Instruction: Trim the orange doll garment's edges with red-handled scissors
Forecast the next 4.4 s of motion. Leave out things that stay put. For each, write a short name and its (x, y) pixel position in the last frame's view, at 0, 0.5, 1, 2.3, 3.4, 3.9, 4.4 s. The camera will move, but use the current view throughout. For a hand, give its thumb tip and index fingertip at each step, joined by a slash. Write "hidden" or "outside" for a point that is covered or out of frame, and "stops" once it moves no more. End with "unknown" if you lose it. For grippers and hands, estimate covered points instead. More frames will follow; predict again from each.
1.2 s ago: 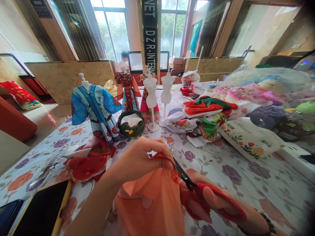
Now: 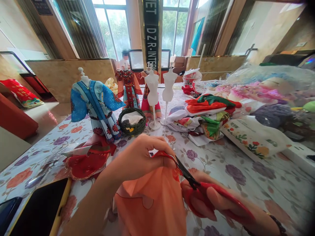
orange doll garment: (152, 198) (152, 200) (151, 200) (149, 221) (146, 203) (134, 187) (136, 204)
red-handled scissors: (202, 189) (203, 190) (199, 187) (224, 167) hidden (198, 104) (181, 156)
left hand: (176, 164)/(176, 168) (179, 165)/(177, 169) (177, 162)/(174, 167) (115, 203)/(127, 191) (106, 195)/(117, 179) (60, 168)/(72, 152) (138, 202)/(138, 192)
right hand: (205, 191)/(199, 203) (197, 188)/(207, 206) (200, 190)/(207, 211) (212, 178)/(235, 178) unknown

